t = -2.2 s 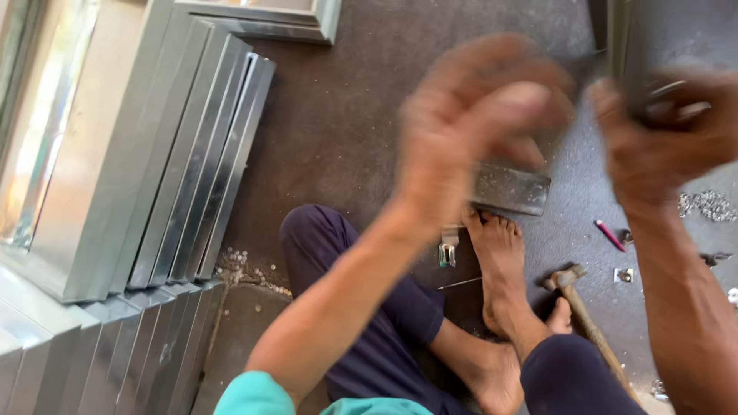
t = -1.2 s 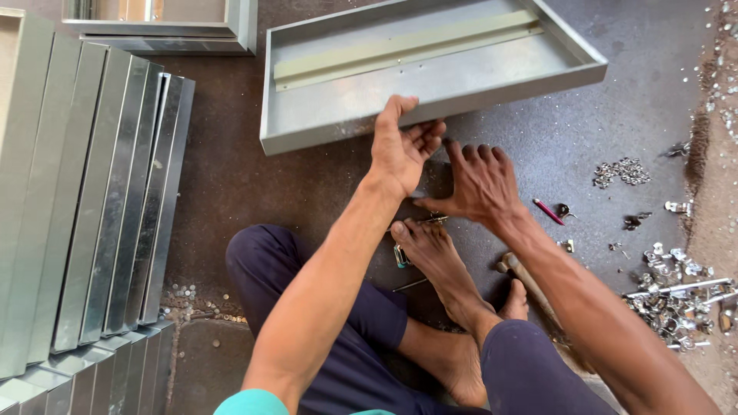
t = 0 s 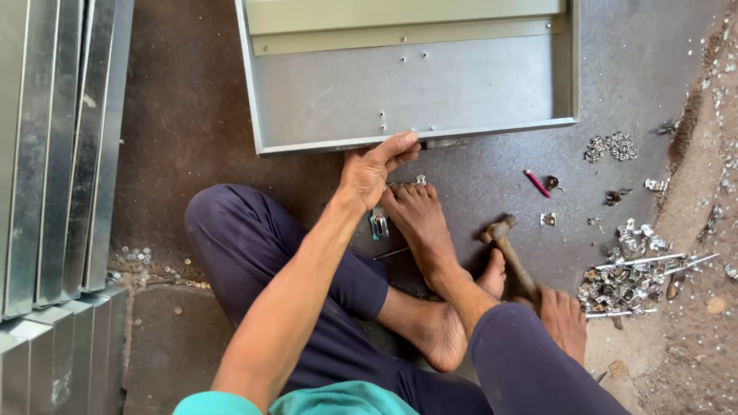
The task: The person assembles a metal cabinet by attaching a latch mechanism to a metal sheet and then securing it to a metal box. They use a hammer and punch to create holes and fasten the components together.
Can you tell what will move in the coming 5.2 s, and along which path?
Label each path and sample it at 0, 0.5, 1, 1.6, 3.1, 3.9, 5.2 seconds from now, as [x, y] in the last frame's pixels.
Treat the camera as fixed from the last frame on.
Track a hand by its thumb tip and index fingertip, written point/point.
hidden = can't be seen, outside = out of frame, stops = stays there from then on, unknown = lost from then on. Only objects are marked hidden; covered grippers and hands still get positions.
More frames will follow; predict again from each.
shallow sheet-metal cabinet door: [412, 52] [410, 65] [408, 68] [422, 54] [471, 39] [449, 49] [487, 36]
wooden-handled hammer: [517, 267] [488, 178] [557, 141] [533, 144] [660, 201] [539, 250] [624, 266]
left hand: [407, 144]/[407, 140] [407, 144]/[406, 136] [405, 148]/[403, 137] [399, 134]/[404, 129] [419, 131]/[410, 114] [475, 159]/[465, 156] [519, 214]/[522, 204]
right hand: [410, 215]/[401, 200] [495, 229]/[490, 231] [424, 207]/[413, 193] [517, 199]/[509, 216] [404, 204]/[396, 185] [537, 292]/[548, 293] [631, 182]/[629, 179]

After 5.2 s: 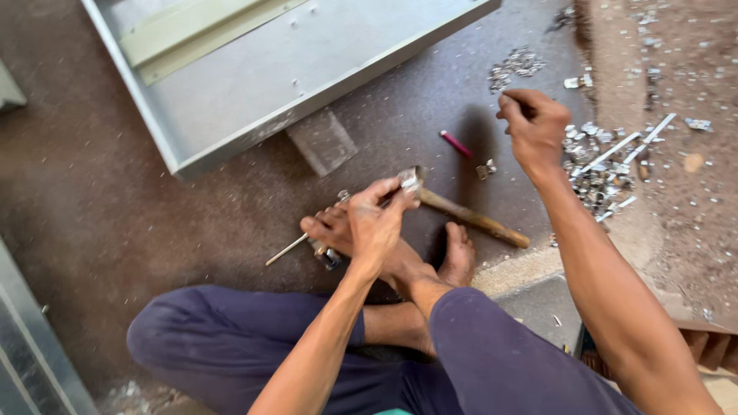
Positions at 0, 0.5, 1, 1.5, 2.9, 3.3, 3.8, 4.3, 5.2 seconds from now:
shallow sheet-metal cabinet door: [283, 46] [283, 46] [283, 46] [283, 46] outside outside outside [315, 49] [303, 85]
small shiny latch staple bracket: [409, 180] [397, 157] [391, 161] [390, 172] outside outside outside hidden hidden
left hand: [411, 189]/[412, 176] [395, 171]/[406, 163] [388, 175]/[390, 162] [381, 177]/[385, 162] outside outside outside [334, 190]/[313, 175] [319, 189]/[320, 183]
right hand: [500, 101]/[499, 98] [413, 169]/[412, 162] [402, 170]/[401, 166] [399, 170]/[396, 161] outside outside outside [344, 120]/[350, 127] [364, 152]/[388, 131]

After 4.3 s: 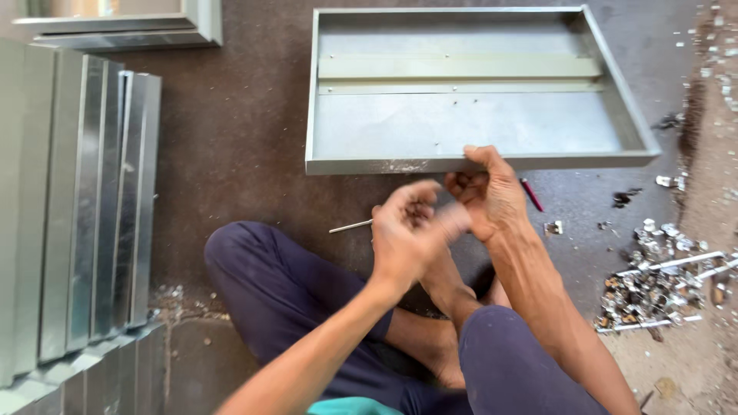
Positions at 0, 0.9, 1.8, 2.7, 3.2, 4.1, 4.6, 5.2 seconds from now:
shallow sheet-metal cabinet door: [467, 90] [436, 115] [443, 113] [449, 125] [445, 107] [480, 81] [453, 102] [455, 100]
wooden-handled hammer: [534, 229] [534, 229] [472, 205] [470, 209] [519, 234] [536, 241] [510, 214] [487, 190]
left hand: [461, 190]/[444, 176] [420, 200]/[421, 196] [415, 193]/[418, 191] [413, 191]/[409, 180] [418, 191]/[423, 182] [419, 129]/[418, 137] [327, 119]/[322, 133] [365, 134]/[348, 135]
right hand: [474, 149]/[475, 156] [470, 184]/[496, 176] [499, 275]/[510, 258] [488, 240]/[496, 243] [541, 278]/[547, 285] [433, 165]/[445, 139] [452, 189]/[460, 155] [419, 189]/[429, 190]

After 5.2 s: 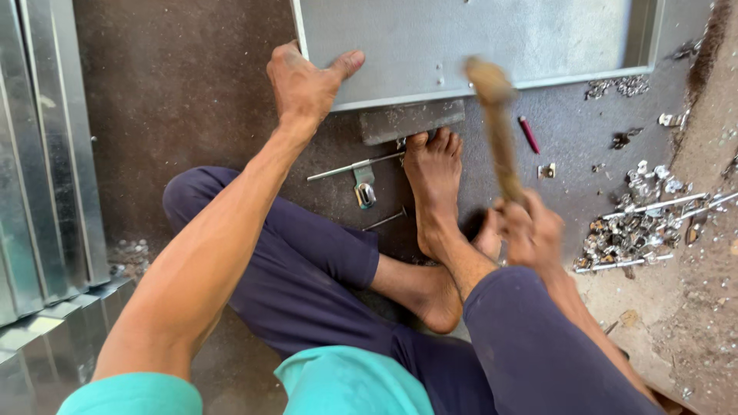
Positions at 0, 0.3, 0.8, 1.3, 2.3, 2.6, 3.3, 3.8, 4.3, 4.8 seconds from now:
shallow sheet-metal cabinet door: [473, 23] [475, 27] [476, 26] outside [515, 16] [496, 70] [463, 51] stops
wooden-handled hammer: [502, 144] [654, 226] [490, 167] [542, 202] [572, 225] stops
sliding latch bolt with hasp: [361, 172] [361, 172] [361, 172] [361, 172] [355, 189] [330, 115] [311, 97] [473, 43] [422, 28] [397, 24]
small shiny latch staple bracket: hidden hidden hidden hidden outside [401, 94] [371, 85] [371, 85] [371, 85] hidden
left hand: [359, 66]/[335, 65] [360, 69]/[336, 65] [364, 67]/[336, 62] [450, 129]/[442, 84] [385, 183]/[392, 175] [327, 104]/[329, 95] [321, 89]/[321, 81] [524, 66]/[525, 57] [485, 31]/[485, 32] [427, 27]/[427, 17]
right hand: [419, 136]/[430, 138] [426, 157]/[428, 159] [430, 166]/[436, 162] [550, 233]/[569, 217] [566, 116]/[542, 112] [519, 227]/[511, 240] [618, 87]/[626, 91] [625, 88]/[620, 84] [616, 87]/[616, 91] outside

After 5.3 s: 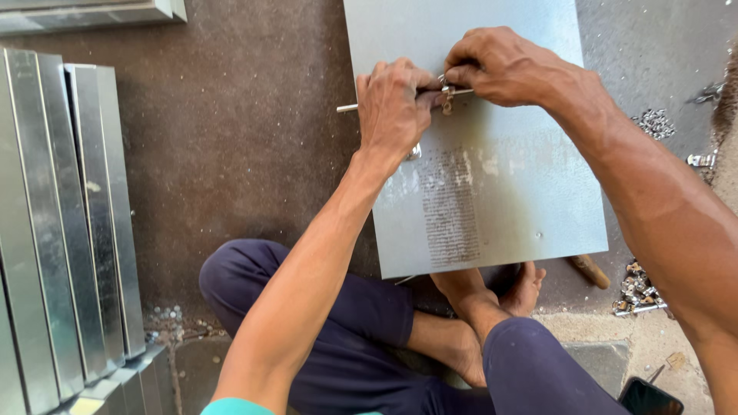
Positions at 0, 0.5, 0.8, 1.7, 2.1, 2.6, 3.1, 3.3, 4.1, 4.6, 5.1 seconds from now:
shallow sheet-metal cabinet door: [473, 110] [478, 120] [474, 128] stops
sliding latch bolt with hasp: [406, 100] [415, 125] [414, 131] [414, 132] [417, 141] [437, 140] [419, 136] [419, 126] [413, 131] [416, 131] [411, 139]
left hand: [441, 95]/[437, 87] [448, 119]/[443, 110] [449, 125]/[444, 118] [447, 131]/[443, 123] [448, 132]/[443, 122] [444, 141]/[441, 128] [444, 130]/[442, 118] [447, 131]/[442, 122] [453, 130]/[446, 117] [448, 131]/[446, 124] [455, 132]/[452, 109]
right hand: [450, 73]/[452, 67] [453, 100]/[459, 88] [454, 112]/[458, 102] [455, 112]/[454, 102] [445, 113]/[448, 105] [432, 124]/[436, 120] [460, 108]/[468, 102] [476, 95]/[479, 91] [459, 108]/[462, 105] [467, 97]/[473, 90] [467, 139]/[490, 112]

